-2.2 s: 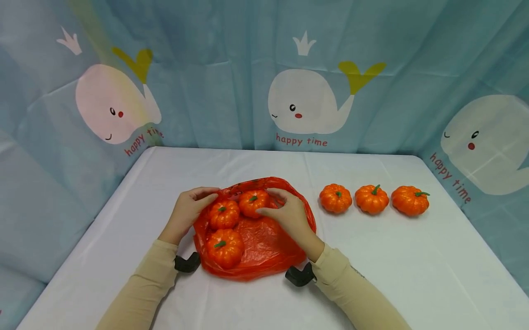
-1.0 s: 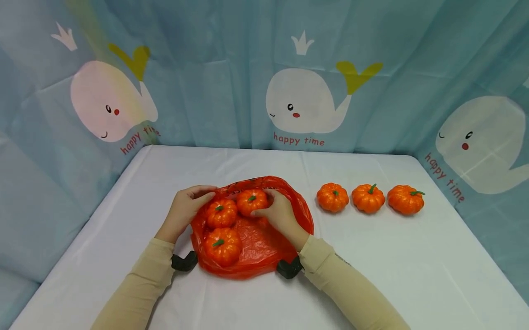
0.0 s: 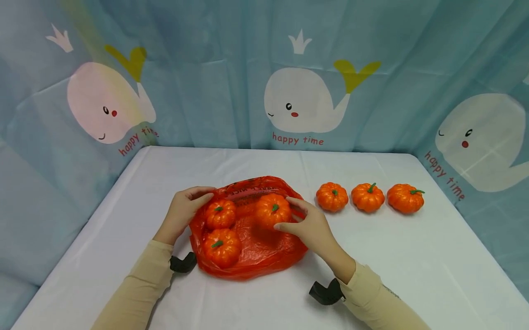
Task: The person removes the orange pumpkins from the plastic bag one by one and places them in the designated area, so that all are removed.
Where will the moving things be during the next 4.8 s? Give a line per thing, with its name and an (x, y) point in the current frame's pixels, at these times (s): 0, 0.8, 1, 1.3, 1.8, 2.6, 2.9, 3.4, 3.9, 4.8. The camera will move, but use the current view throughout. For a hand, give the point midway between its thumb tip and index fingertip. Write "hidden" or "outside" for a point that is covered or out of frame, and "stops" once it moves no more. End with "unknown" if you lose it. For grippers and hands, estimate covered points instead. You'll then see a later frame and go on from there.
orange toy pumpkin: (273, 212) (327, 220) (334, 222) (341, 229) (345, 236) stops
right hand: (275, 211) (332, 221) (340, 224) (346, 232) (351, 240) (351, 241) (350, 228) (286, 231) (244, 234) (223, 243)

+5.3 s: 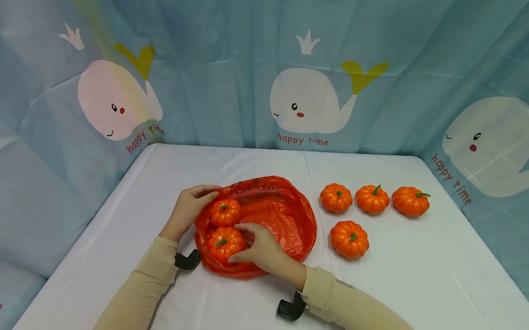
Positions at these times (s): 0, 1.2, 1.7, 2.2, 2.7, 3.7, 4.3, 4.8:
orange toy pumpkin: (226, 247) (238, 239) (258, 231) (276, 226) (299, 216) (358, 208) (384, 216) (394, 223)
right hand: (224, 244) (236, 237) (257, 229) (275, 225) (300, 215) (364, 206) (393, 217) (405, 223)

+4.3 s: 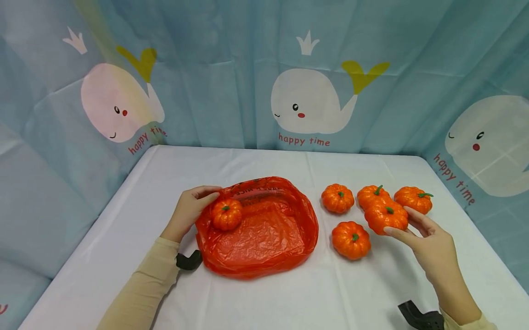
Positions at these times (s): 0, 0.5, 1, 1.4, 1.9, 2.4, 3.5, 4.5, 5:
orange toy pumpkin: (386, 216) (396, 223) (398, 233) stops
right hand: (395, 217) (407, 224) (408, 231) (406, 233) (406, 234) (392, 218) (267, 213) (228, 214) (222, 210)

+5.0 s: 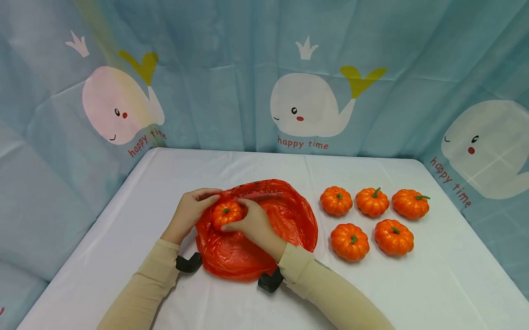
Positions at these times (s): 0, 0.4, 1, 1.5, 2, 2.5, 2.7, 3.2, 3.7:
orange toy pumpkin: (227, 215) (228, 216) (247, 217) (282, 216) (322, 218) (364, 214) (382, 217) (425, 223) (441, 236)
right hand: (222, 212) (223, 213) (243, 213) (282, 214) (322, 216) (370, 214) (389, 216) (436, 221) (455, 236)

